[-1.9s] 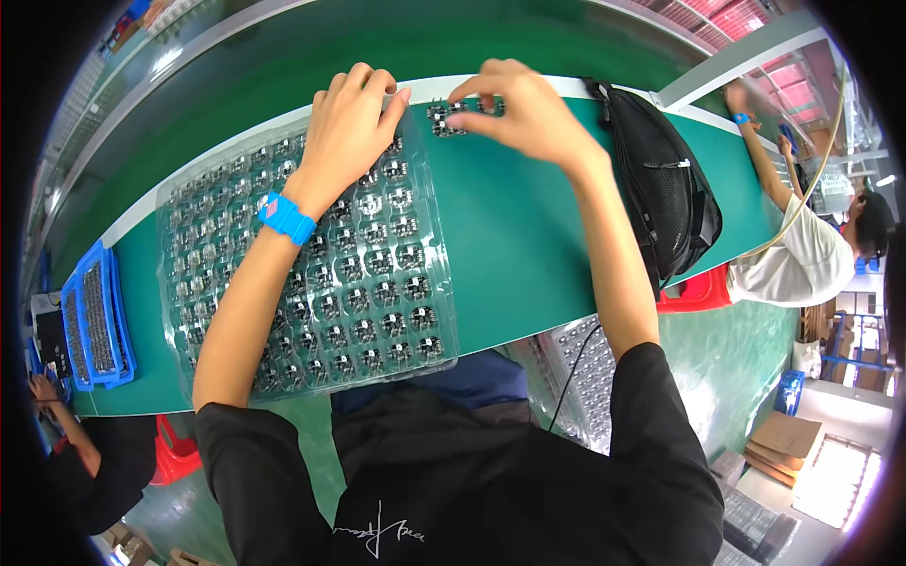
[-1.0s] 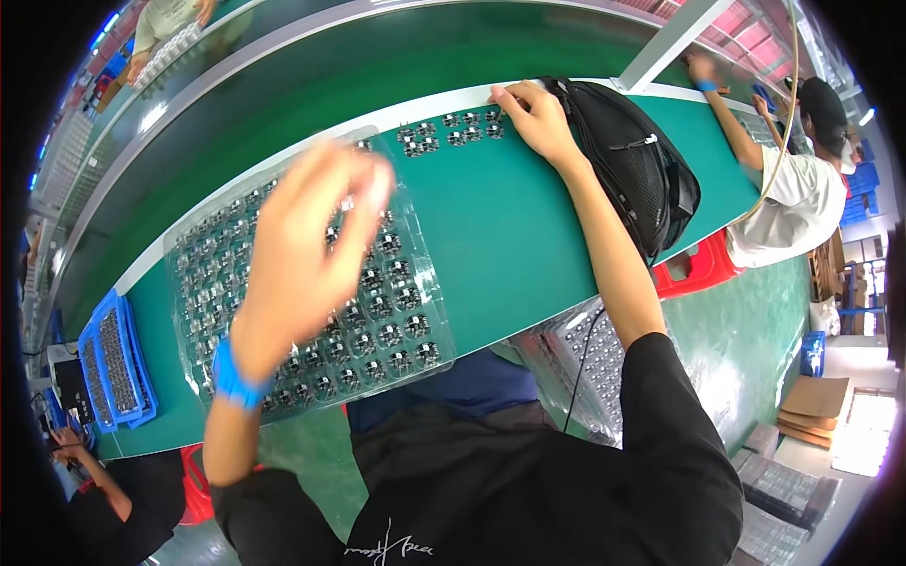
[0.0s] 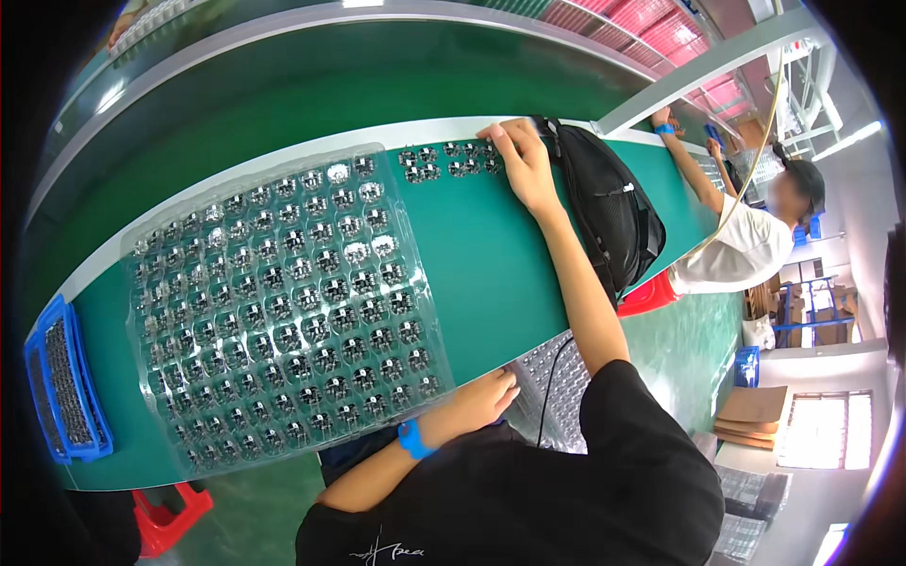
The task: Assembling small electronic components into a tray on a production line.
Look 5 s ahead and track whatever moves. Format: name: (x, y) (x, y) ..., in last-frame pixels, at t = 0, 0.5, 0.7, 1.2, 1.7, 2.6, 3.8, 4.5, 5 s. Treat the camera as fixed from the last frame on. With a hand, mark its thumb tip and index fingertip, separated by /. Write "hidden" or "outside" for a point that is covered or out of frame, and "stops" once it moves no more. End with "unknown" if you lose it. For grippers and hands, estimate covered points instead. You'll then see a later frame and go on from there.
right hand: (495, 130)/(483, 136) (447, 167)/(442, 158) (445, 170)/(438, 158) (438, 174)/(431, 157) (413, 146)/(408, 135) (404, 150)/(407, 143) (447, 176)/(445, 161) (445, 173)/(441, 164) (462, 141)/(463, 134)

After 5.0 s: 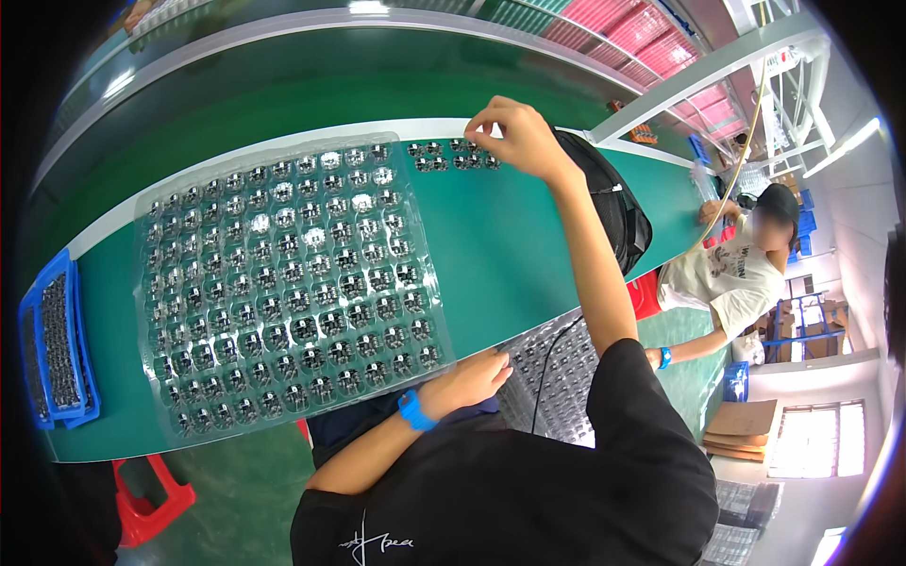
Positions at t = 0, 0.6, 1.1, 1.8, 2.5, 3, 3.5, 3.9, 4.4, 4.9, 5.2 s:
right hand: (469, 139)/(469, 133) (456, 151)/(453, 143) (470, 156)/(468, 145) (460, 169)/(458, 159) (475, 150)/(476, 143) (479, 149)/(478, 142) (478, 150)/(479, 144) (483, 164)/(482, 159) (481, 164)/(479, 160) (499, 149)/(500, 142) (493, 150)/(495, 145)

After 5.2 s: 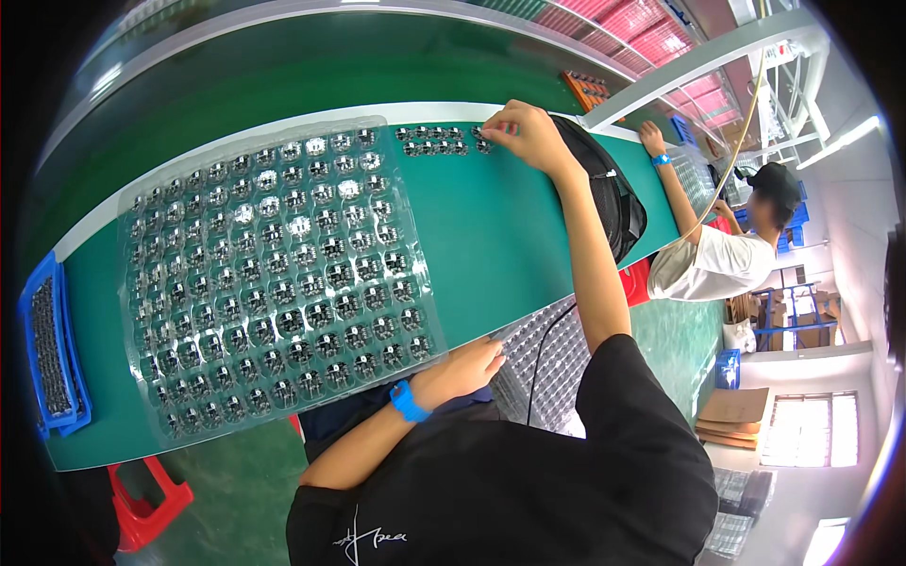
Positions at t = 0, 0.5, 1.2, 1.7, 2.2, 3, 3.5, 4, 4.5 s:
left hand: (504, 361)/(492, 359) (499, 361)/(489, 358) (496, 360)/(487, 355) (491, 369)/(488, 360) (504, 365)/(496, 358) (497, 361)/(488, 359) (501, 363)/(490, 361) (512, 395)/(509, 387) (449, 157)/(484, 125)
right hand: (486, 134)/(487, 128) (478, 131)/(479, 124) (473, 156)/(475, 154) (466, 157)/(468, 156) (484, 146)/(488, 150) unknown

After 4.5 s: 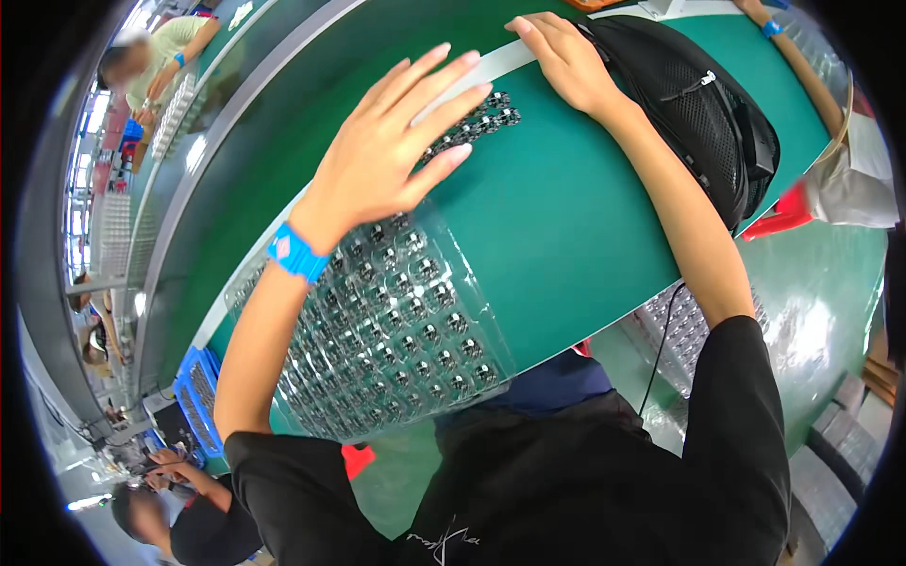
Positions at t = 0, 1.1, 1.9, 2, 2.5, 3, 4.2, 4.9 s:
left hand: (464, 154)/(482, 96) (531, 156)/(558, 98) (538, 158)/(559, 100) (539, 156)/(560, 99) (542, 146)/(556, 94) (351, 113)/(361, 43) (662, 415)/(643, 406) (599, 426)/(606, 414)
right hand: (520, 32)/(510, 26) (549, 2)/(527, 20) outside/(524, 20) outside/(526, 20) outside/(528, 22) (540, 6)/(524, 27) (502, 85)/(506, 81) (507, 74)/(514, 71)

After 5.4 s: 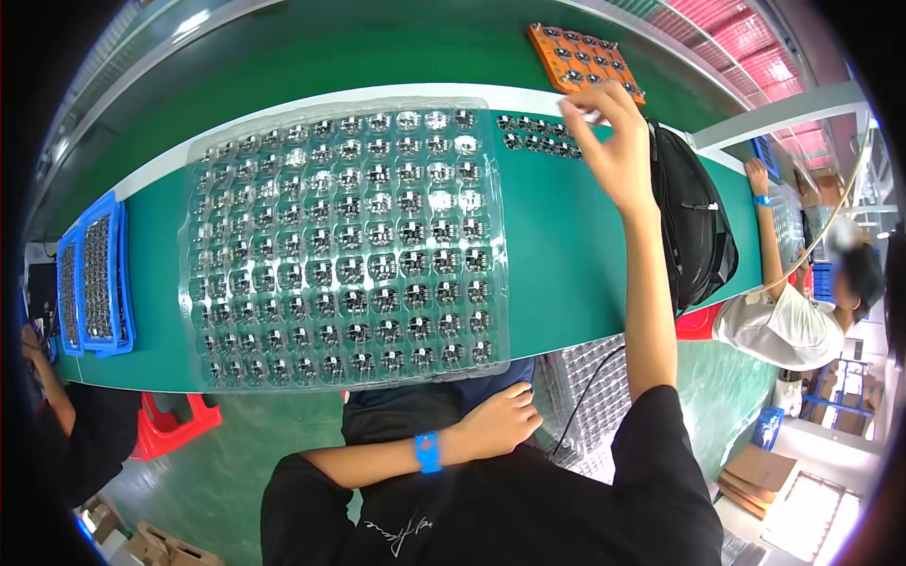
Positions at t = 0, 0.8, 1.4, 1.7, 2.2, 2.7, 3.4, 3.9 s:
left hand: (522, 430)/(530, 420) (532, 412)/(541, 414) (559, 396)/(565, 386) (560, 395)/(577, 381) (560, 399)/(573, 388) (560, 396)/(573, 381) (557, 393)/(566, 381) (554, 391)/(560, 381)
right hand: (566, 111)/(569, 104) (482, 121)/(472, 118) (482, 123)/(480, 119) (480, 122)/(480, 116) (424, 120)/(423, 112) (423, 116)/(421, 114) (406, 112)/(413, 103) (389, 114)/(392, 111)

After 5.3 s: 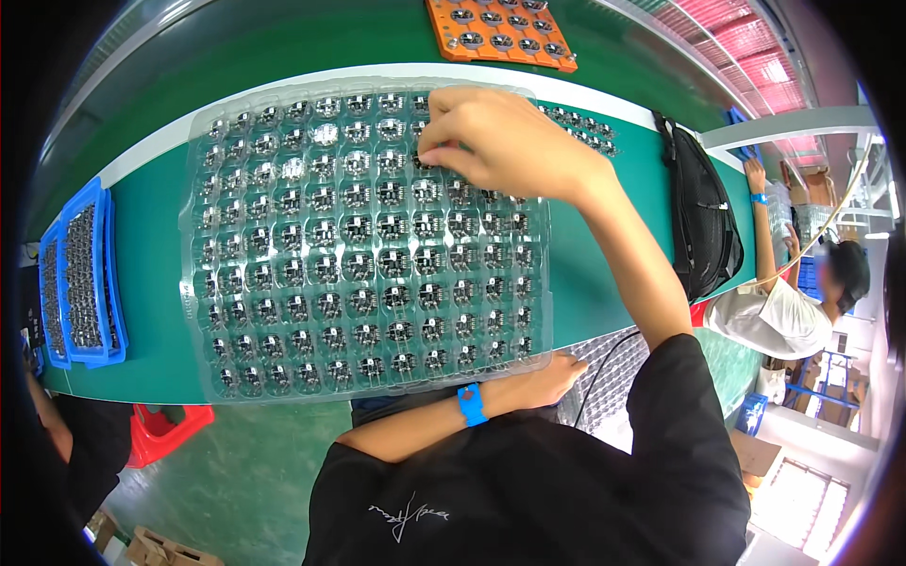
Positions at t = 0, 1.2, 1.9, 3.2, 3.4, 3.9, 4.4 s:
right hand: (430, 156)/(430, 147) (401, 187)/(403, 181) (366, 196)/(376, 188) (336, 190)/(337, 183) (344, 186)/(342, 182) (321, 178)/(330, 163) (313, 157)/(308, 158)

